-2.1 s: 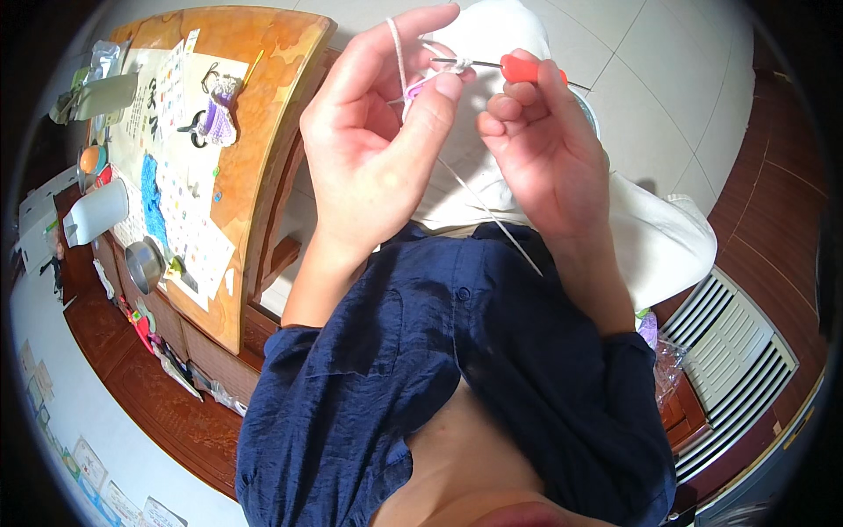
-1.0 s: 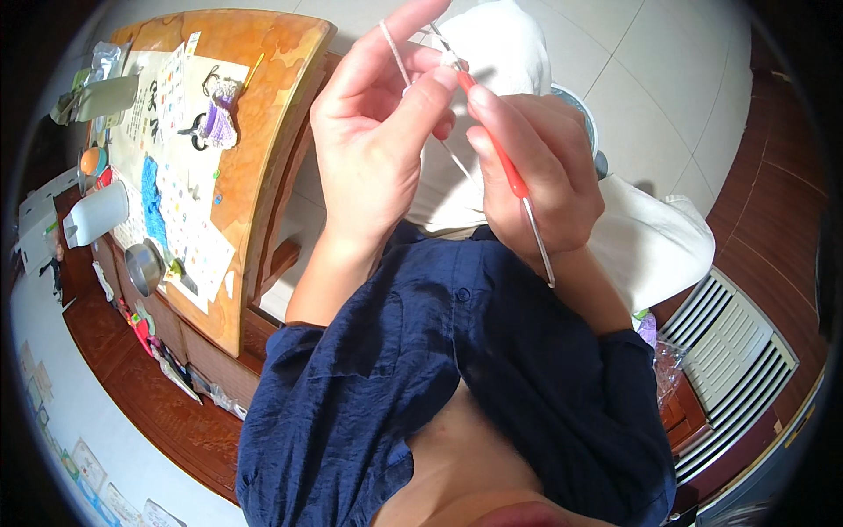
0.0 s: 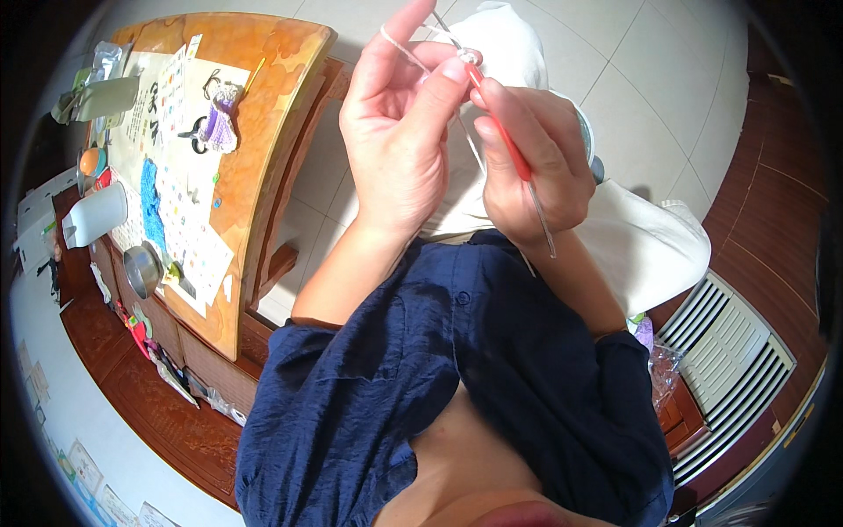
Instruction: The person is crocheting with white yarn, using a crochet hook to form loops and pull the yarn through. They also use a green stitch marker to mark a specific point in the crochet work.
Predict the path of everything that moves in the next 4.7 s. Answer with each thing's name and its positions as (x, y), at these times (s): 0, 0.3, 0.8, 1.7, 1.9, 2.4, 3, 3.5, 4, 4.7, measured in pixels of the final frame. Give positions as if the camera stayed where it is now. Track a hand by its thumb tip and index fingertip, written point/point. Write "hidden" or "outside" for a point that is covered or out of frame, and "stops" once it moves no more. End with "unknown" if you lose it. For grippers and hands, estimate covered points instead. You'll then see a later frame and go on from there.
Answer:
red-handled crochet hook: (504, 130) (522, 88) (521, 89) (518, 92) (506, 78) (447, 21) outside (488, 39) (408, 10) (534, 68)
white yarn crochet piece: (468, 58) (473, 11) (469, 24) (463, 47) (447, 41) (383, 9) outside (428, 14) (353, 13) (448, 33)
left hand: (453, 68)/(418, 10) (457, 13)/outside unknown
right hand: (460, 119)/(483, 85) (482, 74)/(495, 42) unknown

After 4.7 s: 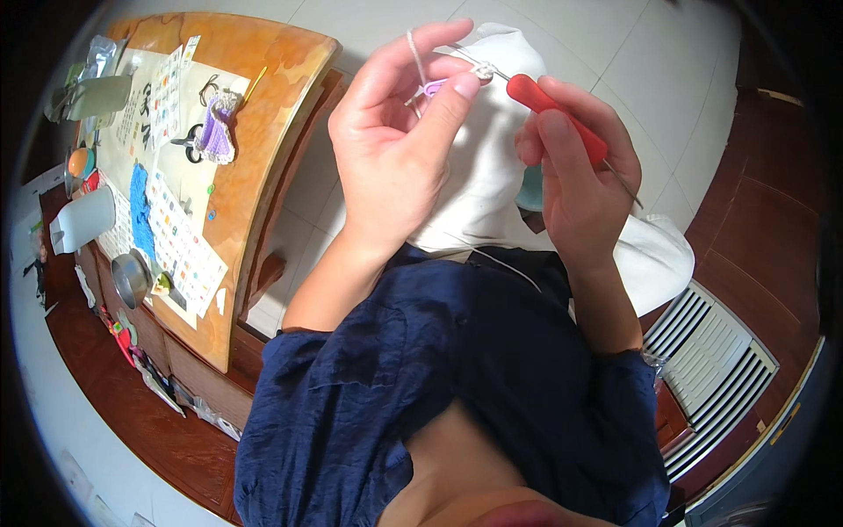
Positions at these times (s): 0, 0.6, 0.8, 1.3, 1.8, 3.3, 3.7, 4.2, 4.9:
red-handled crochet hook: (557, 117) (548, 132) (545, 125) (528, 124) (525, 115) (363, 66) (362, 60) (307, 84) (246, 106)
white yarn crochet piece: (479, 74) (494, 73) (491, 67) (482, 67) (465, 71) (278, 125) (270, 130) (239, 172) (210, 214)
left hand: (473, 84)/(461, 29) (489, 84)/(463, 27) (486, 74)/(464, 24) (474, 71)/(449, 22) (459, 70)/(401, 14) (265, 137)/(209, 95) (255, 149)/(202, 87) (218, 197)/(182, 124) (195, 244)/(163, 153)
right hand: (538, 124)/(535, 88) (514, 113)/(532, 91) (511, 106)/(528, 83) (494, 109)/(508, 80) (494, 107)/(502, 80) (389, 44)/(343, 51) (390, 43)/(340, 51) (352, 52)/(289, 77) (272, 56)/(225, 104)

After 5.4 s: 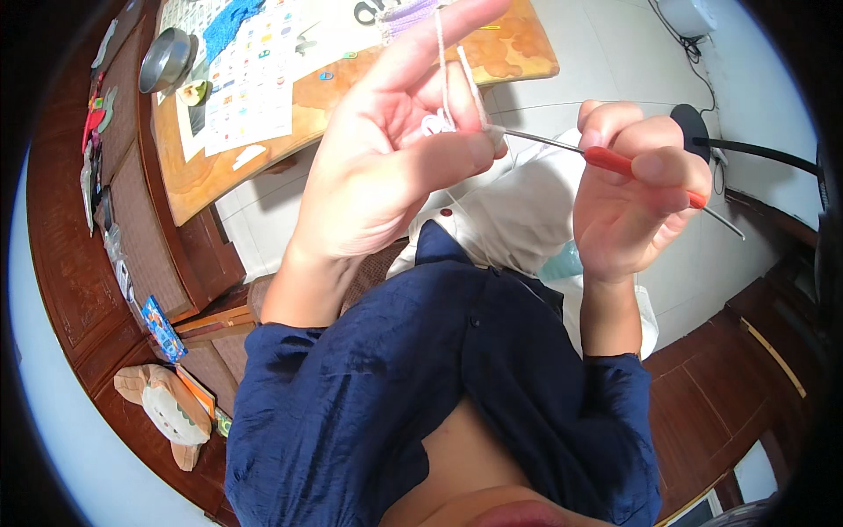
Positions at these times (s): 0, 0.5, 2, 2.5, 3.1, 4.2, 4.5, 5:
red-handled crochet hook: (643, 173) (687, 284) (664, 176) (676, 223) (661, 232) (361, 9) outside (573, 34)
white yarn crochet piece: (493, 137) (542, 224) (568, 177) (599, 192) (581, 217) (300, 72) (343, 56) (450, 65)
left hand: (498, 148)/(454, 26) (535, 246)/(562, 65) (573, 179)/(593, 79) (606, 204)/(606, 110) (584, 232)/(586, 123) (278, 63)/(277, 33) (324, 39)/(324, 12) (428, 40)/(426, 1)
right hand: (690, 209)/(607, 172) (712, 332)/(685, 280) (693, 177)/(654, 158) (696, 229)/(669, 196) (682, 231)/(655, 196) (355, 57)/(352, 58) (330, 47)/(327, 52) (517, 53)/(511, 46)

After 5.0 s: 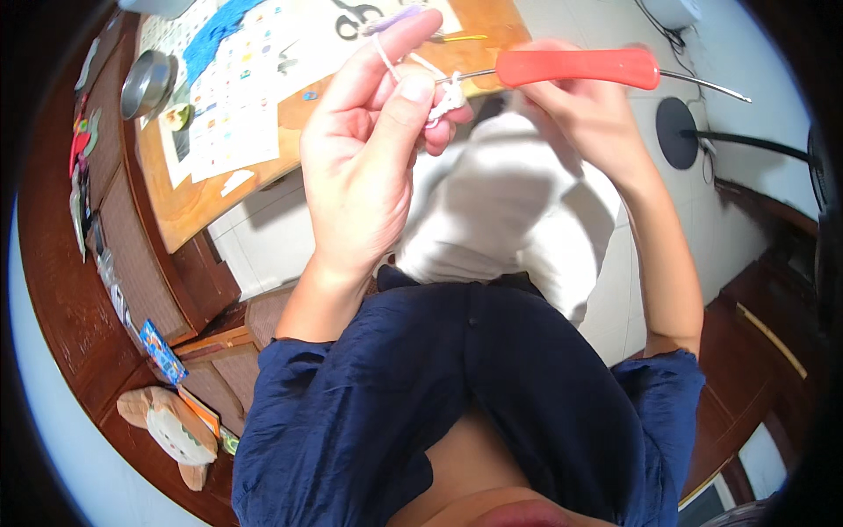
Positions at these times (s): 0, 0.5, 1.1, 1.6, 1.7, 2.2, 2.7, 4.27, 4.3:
red-handled crochet hook: (577, 66) (676, 135) (696, 145) (706, 166) (698, 160) (700, 139) (723, 118) (776, 194) (776, 195)
white yarn crochet piece: (448, 100) (572, 127) (621, 149) (634, 170) (638, 172) (647, 198) (689, 180) (738, 233) (738, 234)
green stitch marker: hidden (630, 165) (669, 167) (695, 171) (695, 167) (688, 153) (682, 190) (717, 214) (717, 215)
left hand: (425, 77)/(420, 25) (565, 110)/(544, 46) (619, 136)/(604, 80) (632, 162)/(634, 122) (635, 163)/(643, 135) (646, 192)/(660, 176) (684, 191)/(691, 157) (735, 232)/(734, 222) (735, 233)/(734, 223)
right hand: (513, 75)/(506, 67) (631, 181)/(642, 157) (676, 181)/(685, 163) (706, 179)/(713, 174) (706, 177)/(715, 174) (700, 168)/(717, 164) (699, 207)/(713, 200) (730, 243)/(745, 227) (730, 243)/(745, 227)

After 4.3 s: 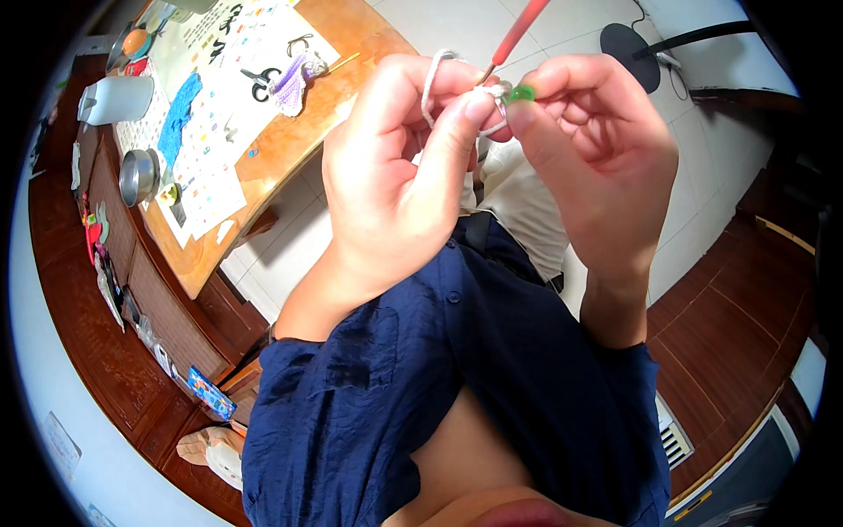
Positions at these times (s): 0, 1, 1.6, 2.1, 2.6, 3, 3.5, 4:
red-handled crochet hook: (523, 22) (567, 32) (611, 128) (595, 127) (589, 86) (595, 103) (590, 91) (556, 34)
white yarn crochet piece: (494, 96) (485, 107) (486, 112) (471, 102) (484, 105) (493, 113) (479, 123) (467, 114)
green stitch marker: (519, 95) (504, 89) (505, 100) (492, 101) (491, 91) (494, 101) (488, 116) (480, 112)
left hand: (482, 98)/(478, 90) (469, 109)/(458, 97) (461, 120)/(464, 104) (435, 121)/(444, 98) (447, 124)/(455, 97) (446, 139)/(469, 109) (442, 148)/(464, 117) (447, 114)/(446, 91)
right hand: (519, 110)/(524, 83) (506, 106)/(516, 74) (510, 123)/(516, 90) (508, 115)/(493, 85) (507, 107)/(494, 93) (509, 112)/(501, 109) (506, 124)/(496, 111) (505, 95)/(476, 90)

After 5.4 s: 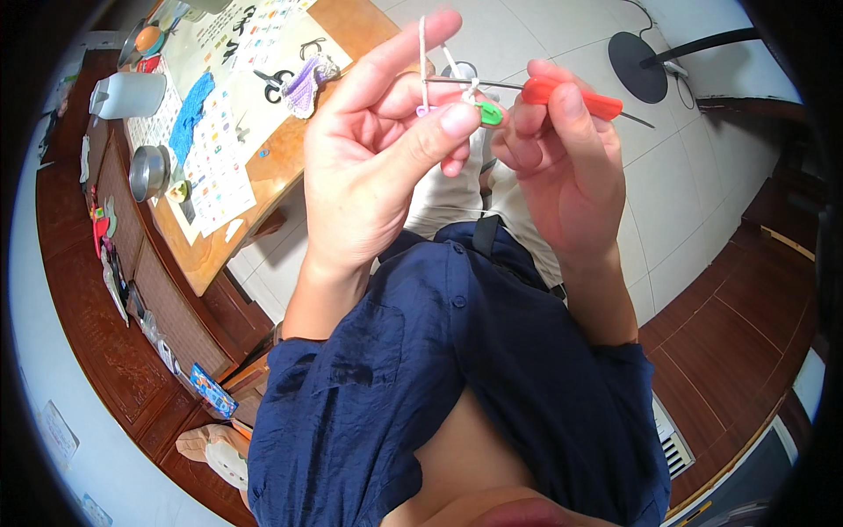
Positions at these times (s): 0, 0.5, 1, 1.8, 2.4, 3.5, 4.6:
red-handled crochet hook: (572, 97) (577, 112) (585, 108) (560, 101) (558, 88) stops
white yarn crochet piece: (469, 101) (462, 88) (464, 84) (470, 95) stops
green stitch marker: (489, 115) (488, 95) (484, 86) (482, 91) (493, 93) (506, 86) (506, 89)
left hand: (453, 112)/(420, 27) (457, 106)/(368, 15) (444, 106)/(376, 22) (462, 116)/(386, 19) (454, 119)/(390, 25) (451, 100)/(394, 18) (446, 102)/(390, 16)
right hand: (573, 95)/(514, 64) (562, 105)/(520, 62) (551, 94)/(532, 59) (525, 98)/(503, 64) (532, 93)/(505, 60) (547, 85)/(510, 60) (553, 81)/(515, 56)

